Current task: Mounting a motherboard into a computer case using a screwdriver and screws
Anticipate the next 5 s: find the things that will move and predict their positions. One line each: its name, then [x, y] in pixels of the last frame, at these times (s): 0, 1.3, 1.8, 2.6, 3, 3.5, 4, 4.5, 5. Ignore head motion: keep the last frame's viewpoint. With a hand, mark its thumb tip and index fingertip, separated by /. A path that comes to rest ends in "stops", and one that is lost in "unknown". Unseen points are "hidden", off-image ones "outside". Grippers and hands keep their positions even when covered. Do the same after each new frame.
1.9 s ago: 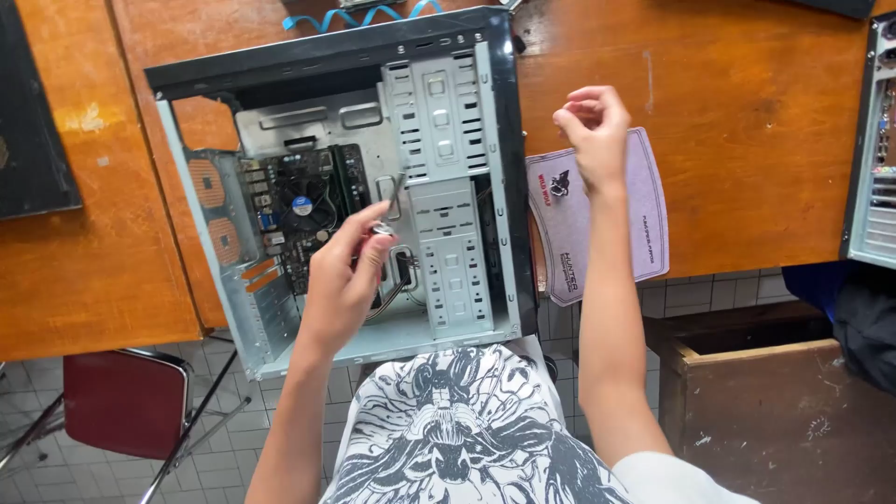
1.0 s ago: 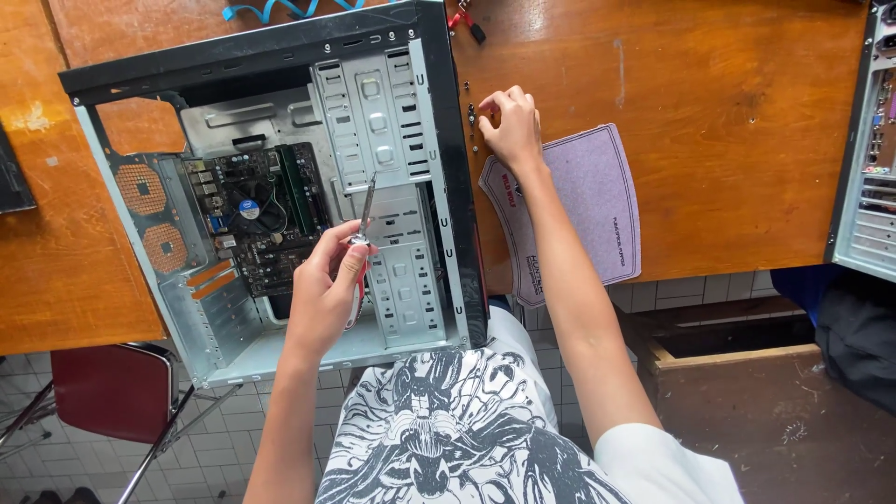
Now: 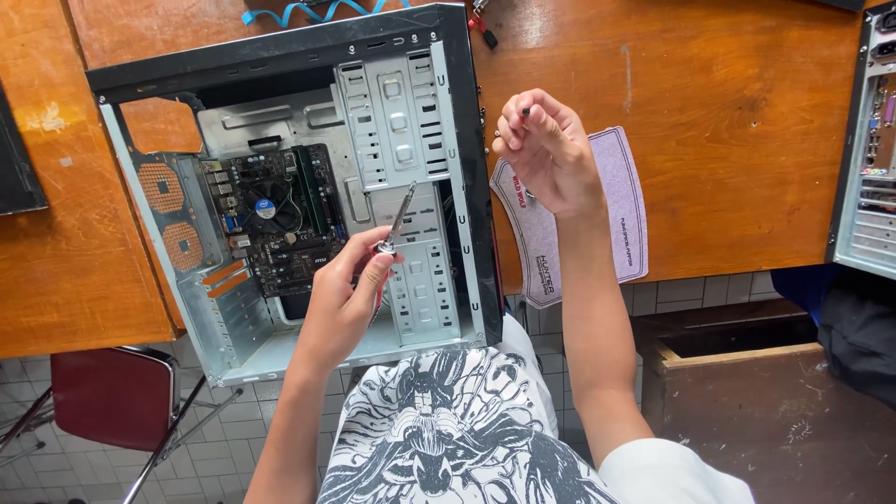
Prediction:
red and white flag-pattern screwdriver: [385, 249] [388, 257] [373, 260] [335, 273] [320, 291] [296, 309] [290, 315] [299, 317] [297, 327]
small metal screw: hidden hidden [460, 127] [393, 158] [373, 236] [345, 255] [338, 266] [344, 274] [352, 285]
left hand: [386, 258]/[394, 235] [391, 264]/[396, 240] [373, 268]/[381, 243] [335, 282]/[347, 257] [319, 299]/[337, 271] [293, 318]/[315, 288] [286, 325]/[310, 294] [293, 331]/[314, 300] [298, 338]/[319, 307]
right hand: [534, 114]/[520, 117] [484, 92]/[485, 90] [458, 128]/[462, 124] [395, 162]/[388, 155] [379, 233]/[372, 229] [354, 248]/[346, 248] [341, 260]/[332, 262] [347, 274]/[338, 274] [358, 285]/[353, 274]

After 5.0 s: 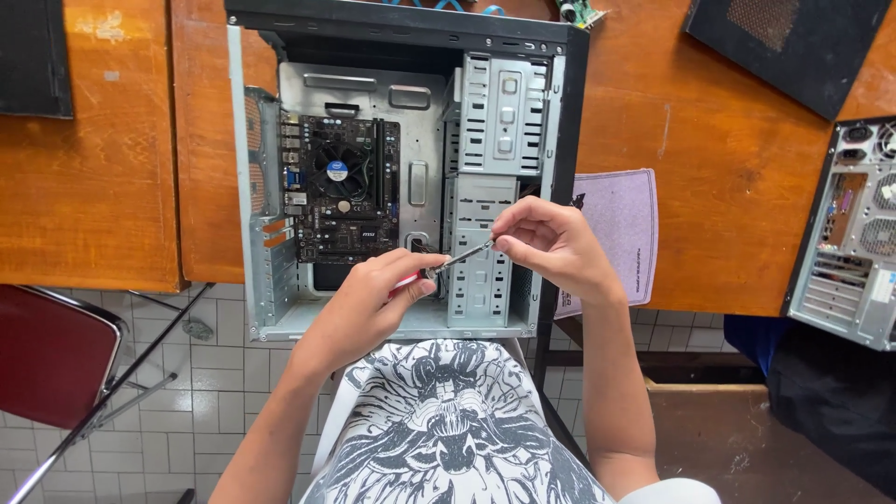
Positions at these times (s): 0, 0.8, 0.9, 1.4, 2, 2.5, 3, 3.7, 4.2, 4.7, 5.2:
red and white flag-pattern screwdriver: [427, 273] [371, 263] [366, 248] [388, 195] [404, 178] [363, 130] [279, 92] [275, 91] [258, 91] [264, 84] [269, 87]
small metal screw: [491, 242] [337, 181] [319, 174] [300, 158] [312, 163] [291, 147] hidden hidden hidden hidden hidden
left hand: [432, 283]/[447, 259] [369, 250]/[376, 228] [352, 235]/[357, 216] [356, 191]/[363, 173] [307, 168]/[318, 156] [305, 172]/[312, 152] [355, 216]/[345, 189] [354, 220]/[344, 190] stops
right hand: [497, 243]/[494, 232] [390, 274]/[387, 217] [373, 305]/[374, 242] [411, 221]/[419, 188] [428, 198]/[445, 157] [384, 140]/[410, 84] [289, 100]/[257, 66] [278, 105]/[252, 74] [279, 103]/[257, 83] [308, 113]/[256, 80] [311, 102]/[267, 65]

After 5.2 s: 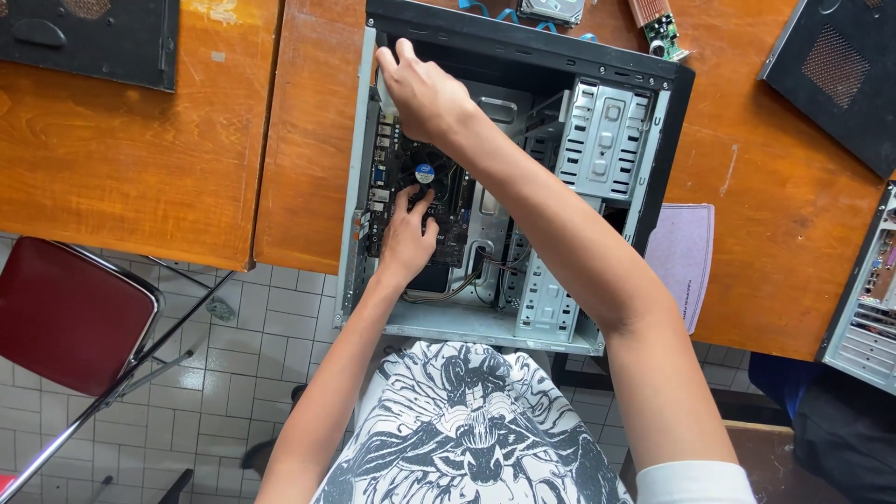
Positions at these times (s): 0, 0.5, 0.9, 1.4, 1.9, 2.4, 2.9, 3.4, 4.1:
red and white flag-pattern screwdriver: [385, 87] [388, 91] [387, 94] [386, 90] [387, 91] [388, 95] [391, 97] [405, 110] [391, 91]
left hand: [433, 218]/[431, 192] [432, 219]/[431, 192] [433, 220]/[431, 192] [434, 220]/[432, 193] [433, 220]/[432, 194] [434, 219]/[433, 193] [432, 220]/[431, 193] [463, 256]/[468, 239] [448, 271]/[442, 265]
right hand: [421, 105]/[388, 66] [417, 118]/[395, 84] [389, 121]/[391, 76] [401, 123]/[388, 77] [411, 122]/[390, 84] [421, 113]/[397, 86] [415, 122]/[392, 83] [413, 128]/[403, 87] [394, 101]/[405, 80]

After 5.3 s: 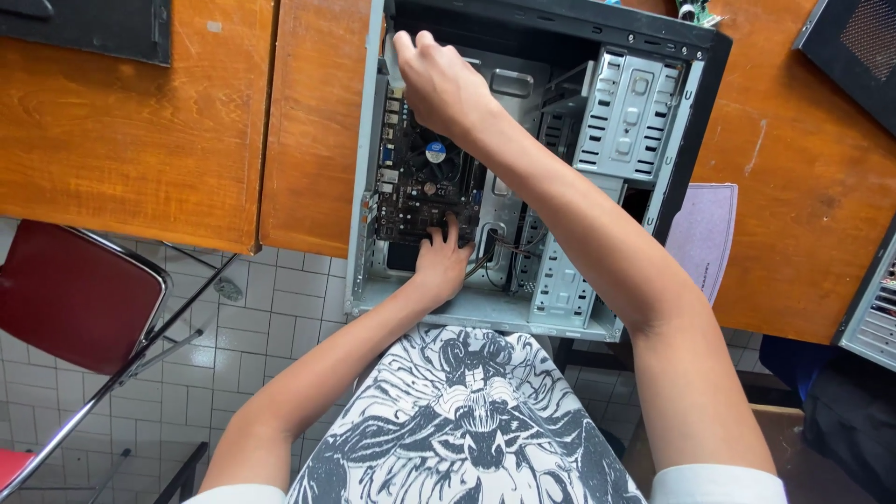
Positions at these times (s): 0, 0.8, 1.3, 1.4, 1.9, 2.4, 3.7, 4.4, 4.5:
red and white flag-pattern screwdriver: [396, 64] [737, 179] [764, 211] [761, 209] [729, 197] [694, 203] [517, 231] [546, 205] [507, 212]
small metal screw: hidden hidden hidden [654, 135] [622, 143] [579, 154] [458, 208] [497, 189] hidden
left hand: [457, 265]/[466, 250] [605, 136]/[630, 127] [638, 129]/[646, 128] [651, 139]/[659, 131] [610, 141]/[617, 126] [576, 158]/[580, 145] [446, 206]/[454, 198] [400, 234]/[392, 237] [410, 239]/[408, 220]
right hand: [430, 74]/[413, 67] [769, 209]/[777, 195] [800, 239]/[803, 222] [797, 237]/[802, 220] [772, 229]/[784, 209] [739, 232]/[751, 213] [525, 252]/[549, 229] [549, 220]/[564, 202] [515, 230]/[523, 210]

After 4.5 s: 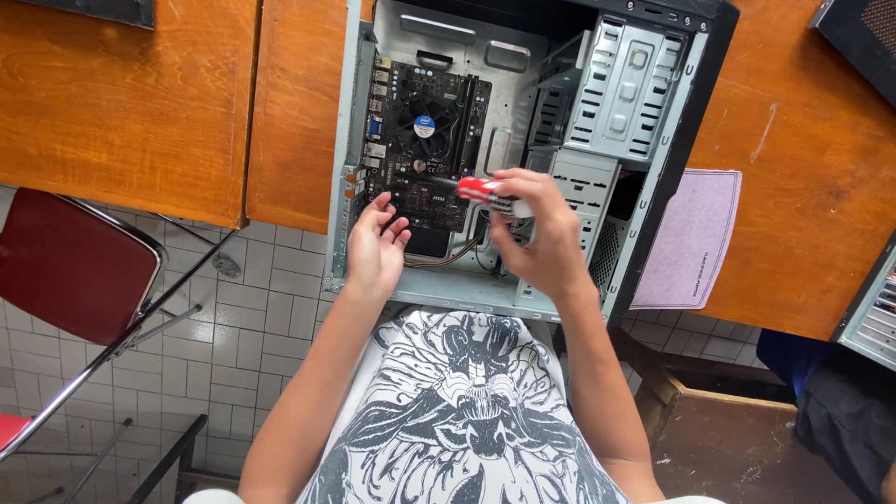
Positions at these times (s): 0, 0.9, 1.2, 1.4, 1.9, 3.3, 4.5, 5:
red and white flag-pattern screwdriver: [479, 190] [382, 199] [375, 205] [364, 210] [350, 222] [363, 203] [356, 219] [353, 226]
left hand: [389, 218]/[389, 199] [329, 173]/[360, 192] [331, 173]/[359, 191] [334, 175]/[356, 193] [336, 177]/[358, 194] [341, 180]/[361, 190] [351, 194]/[357, 199] [347, 199]/[357, 201]
right hand: [488, 209]/[495, 189] [385, 213]/[373, 185] [375, 219]/[361, 193] [364, 224]/[352, 198] [339, 235]/[335, 200] [356, 216]/[342, 189] [337, 237]/[326, 208] [332, 251]/[332, 227]

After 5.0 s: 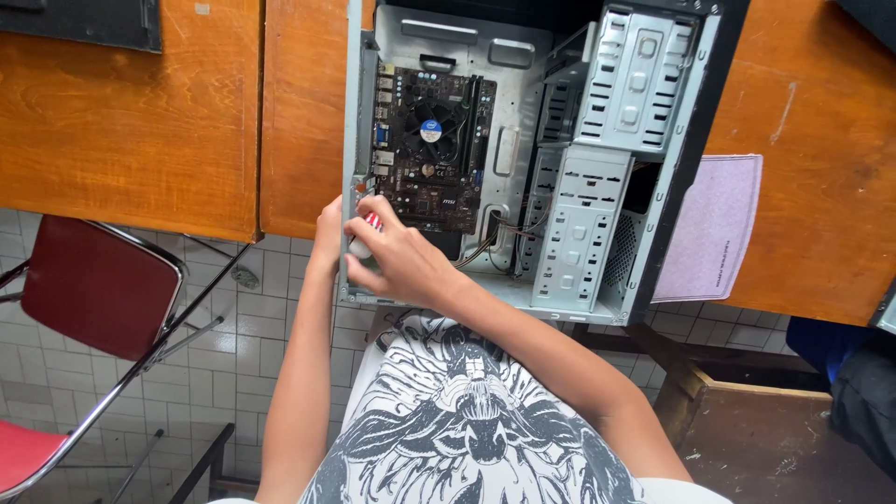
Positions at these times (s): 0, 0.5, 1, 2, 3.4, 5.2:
red and white flag-pattern screwdriver: [367, 232] [363, 241] [367, 238] [365, 221] [645, 190] hidden
left hand: [359, 206]/[368, 207] [281, 184]/[295, 178] [368, 239]/[359, 215] [376, 233]/[359, 214] [587, 190]/[612, 190] [627, 70]/[624, 63]
right hand: [347, 259]/[346, 235] [355, 264]/[357, 231] [362, 259]/[362, 228] [368, 244]/[347, 192] [662, 206]/[737, 167] unknown

